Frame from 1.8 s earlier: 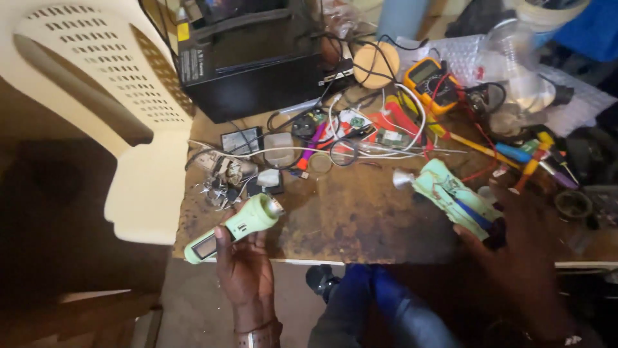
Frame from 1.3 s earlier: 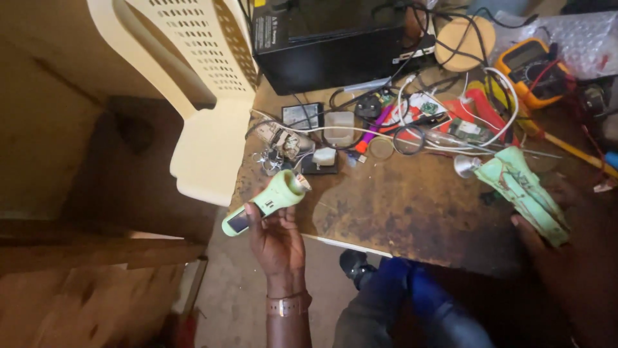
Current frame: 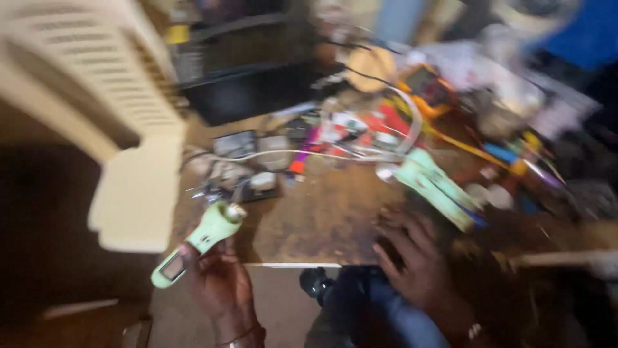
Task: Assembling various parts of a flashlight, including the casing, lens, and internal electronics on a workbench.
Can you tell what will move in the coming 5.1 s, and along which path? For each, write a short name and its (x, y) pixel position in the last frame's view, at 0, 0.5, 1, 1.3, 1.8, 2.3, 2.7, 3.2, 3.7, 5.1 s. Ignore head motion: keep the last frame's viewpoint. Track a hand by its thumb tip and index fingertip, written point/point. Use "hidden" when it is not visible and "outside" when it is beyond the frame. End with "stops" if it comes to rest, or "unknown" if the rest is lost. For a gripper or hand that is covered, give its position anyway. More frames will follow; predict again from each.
green solar flashlight: (198, 244) (235, 231) (238, 231) (230, 233) (231, 232) (231, 232) (230, 231) (205, 237) (189, 241) (213, 234)
wide white plastic cap: (499, 197) (499, 197) (411, 228) (336, 216) stops
small white plastic cap: (477, 193) (477, 193) (477, 193) (477, 193) (476, 203) (452, 201) (350, 205) stops
left hand: (182, 249)/(194, 231) (223, 232)/(236, 212) (228, 232)/(238, 212) (216, 233)/(229, 220) (220, 232)/(229, 216) (221, 230)/(229, 214) (217, 232)/(227, 218) (190, 241)/(201, 222) (175, 246)/(184, 228) (208, 229)/(217, 217)
right hand: (376, 244)/(376, 225) (483, 219)/(490, 182) (401, 239)/(403, 217) (335, 232)/(333, 207) (481, 215)/(476, 194) (446, 215)/(453, 210) (358, 231)/(362, 208) (423, 219)/(439, 171) (386, 197)/(392, 160) (486, 198)/(473, 189)

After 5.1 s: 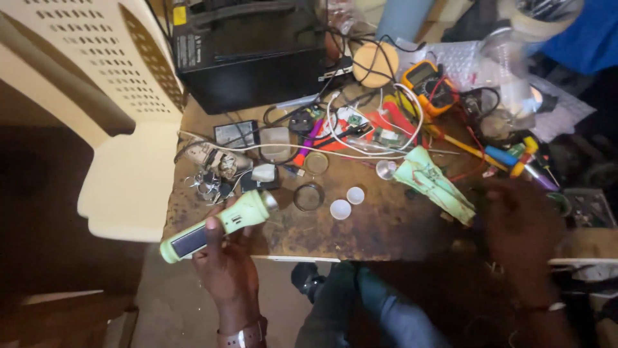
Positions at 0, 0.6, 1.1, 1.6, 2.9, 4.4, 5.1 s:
green solar flashlight: (217, 226) (221, 226) (220, 225) (226, 222) (232, 226) (256, 225) (255, 225)
green precision screwdriver: hidden hidden hidden hidden (344, 204) (316, 218) (290, 245)
left hand: (213, 221)/(220, 208) (215, 220)/(222, 208) (213, 220)/(221, 207) (220, 218)/(226, 206) (227, 219)/(235, 207) (256, 214)/(264, 209) (256, 215)/(268, 207)
right hand: (497, 194)/(484, 185) (505, 168)/(501, 162) (486, 165)/(477, 161) unknown

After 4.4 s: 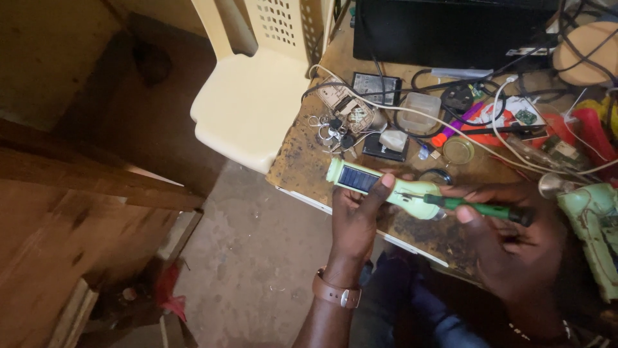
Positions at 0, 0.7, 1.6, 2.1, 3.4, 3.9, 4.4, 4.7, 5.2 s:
green precision screwdriver: (471, 207) (435, 224) (409, 200) (413, 203) (418, 202) (434, 201) hidden hidden hidden
left hand: (392, 176)/(396, 174) (394, 177)/(403, 173) (381, 175)/(387, 173) (377, 176)/(387, 183) (375, 178)/(383, 189) (381, 173)/(384, 181) (385, 180)/(386, 188) (394, 177)/(391, 184) (392, 179)/(391, 190)
right hand: (460, 208)/(472, 203) (421, 226)/(424, 213) (414, 213)/(414, 188) (420, 225)/(401, 188) (407, 212)/(412, 178) (413, 206)/(423, 183) (416, 223)/(417, 188) (409, 218)/(407, 181) (421, 211)/(425, 182)

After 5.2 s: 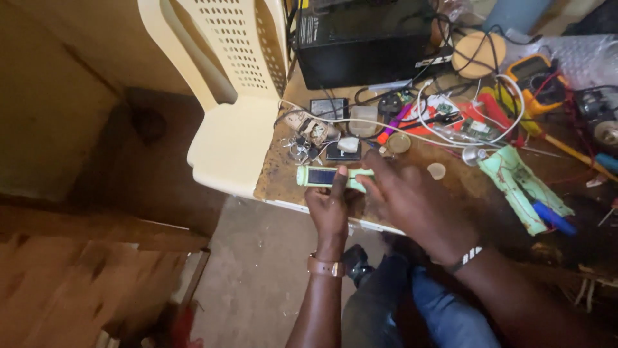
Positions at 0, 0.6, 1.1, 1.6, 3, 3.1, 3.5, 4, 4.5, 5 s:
green solar flashlight: (338, 178) (339, 179) (337, 180) (336, 177) (340, 179) (338, 179) (322, 178) (318, 179) stops
flashlight lens ring: (389, 166) (389, 166) (389, 166) (389, 166) (389, 166) (389, 166) (389, 166) (384, 171) (437, 151) (379, 186)
green precision screwdriver: hidden hidden hidden (349, 177) (385, 177) (436, 163) (427, 179) (435, 174) stops
left hand: (345, 170)/(347, 179) (347, 174)/(346, 178) (347, 169)/(347, 172) (341, 168)/(344, 175) (345, 173)/(346, 176) (339, 170)/(343, 174) (312, 167)/(320, 159) (305, 167)/(317, 157) stops
right hand: (361, 184)/(360, 163) (362, 182)/(348, 159) (353, 179)/(339, 156) (352, 184)/(341, 159) (386, 173)/(382, 166) (441, 166)/(425, 154) (441, 196)/(426, 188) (378, 187)/(389, 163) (452, 148)/(433, 149) (376, 194)/(374, 171)

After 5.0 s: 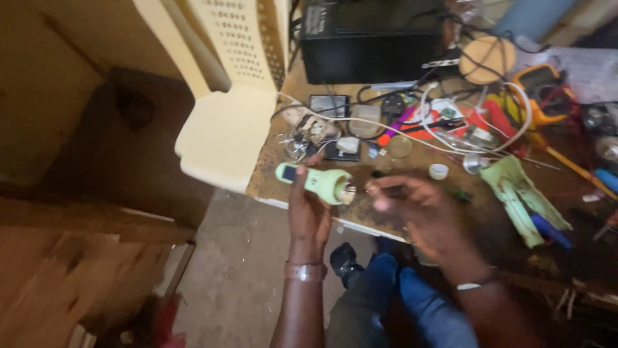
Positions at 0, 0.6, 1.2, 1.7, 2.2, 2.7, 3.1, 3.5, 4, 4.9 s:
green solar flashlight: (315, 181) (313, 180) (314, 181) (312, 181) (318, 191) (317, 194) (362, 237) (425, 318) outside outside
flashlight lens ring: (380, 191) (371, 210) (372, 217) (373, 198) (366, 200) (360, 208) (418, 281) outside outside outside
left hand: (303, 167)/(316, 157) (300, 167)/(315, 156) (302, 167)/(314, 158) (304, 169)/(310, 158) (325, 184)/(310, 178) (323, 179)/(324, 174) (378, 227)/(380, 222) (436, 327)/(421, 281) outside outside
right hand: (379, 202)/(377, 177) (364, 214)/(368, 188) (363, 212)/(367, 185) (372, 210)/(373, 179) (362, 222)/(364, 181) (357, 225)/(352, 188) (418, 287)/(396, 236) outside/(478, 340) outside outside

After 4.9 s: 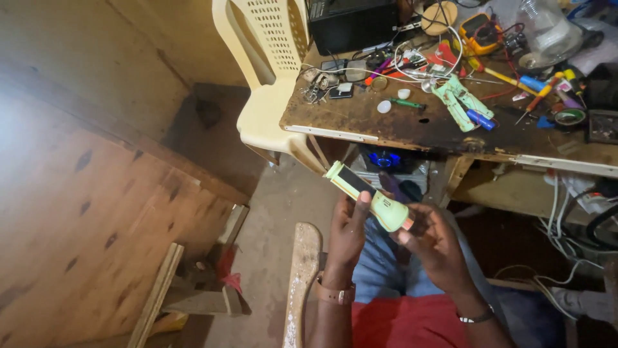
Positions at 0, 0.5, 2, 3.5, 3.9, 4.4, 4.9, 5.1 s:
green solar flashlight: (369, 197) (368, 199) (372, 204) (367, 222) (367, 178) (354, 147) (357, 149) (365, 146)
wide white plastic cap: (384, 106) (384, 106) (384, 106) (384, 106) (384, 106) (384, 106) (388, 106) (393, 125)
left hand: (366, 193)/(374, 184) (363, 196)/(371, 187) (368, 197)/(371, 185) (354, 194)/(352, 211) (357, 153)/(353, 169) (363, 127)/(357, 138) (363, 146)/(364, 135) (382, 143)/(375, 136)
right hand: (403, 232)/(404, 212) (396, 241)/(410, 206) (420, 221)/(415, 201) (419, 220)/(408, 222) (415, 181)/(401, 189) (396, 105)/(398, 91) (389, 111)/(387, 107) (398, 133)/(396, 122)

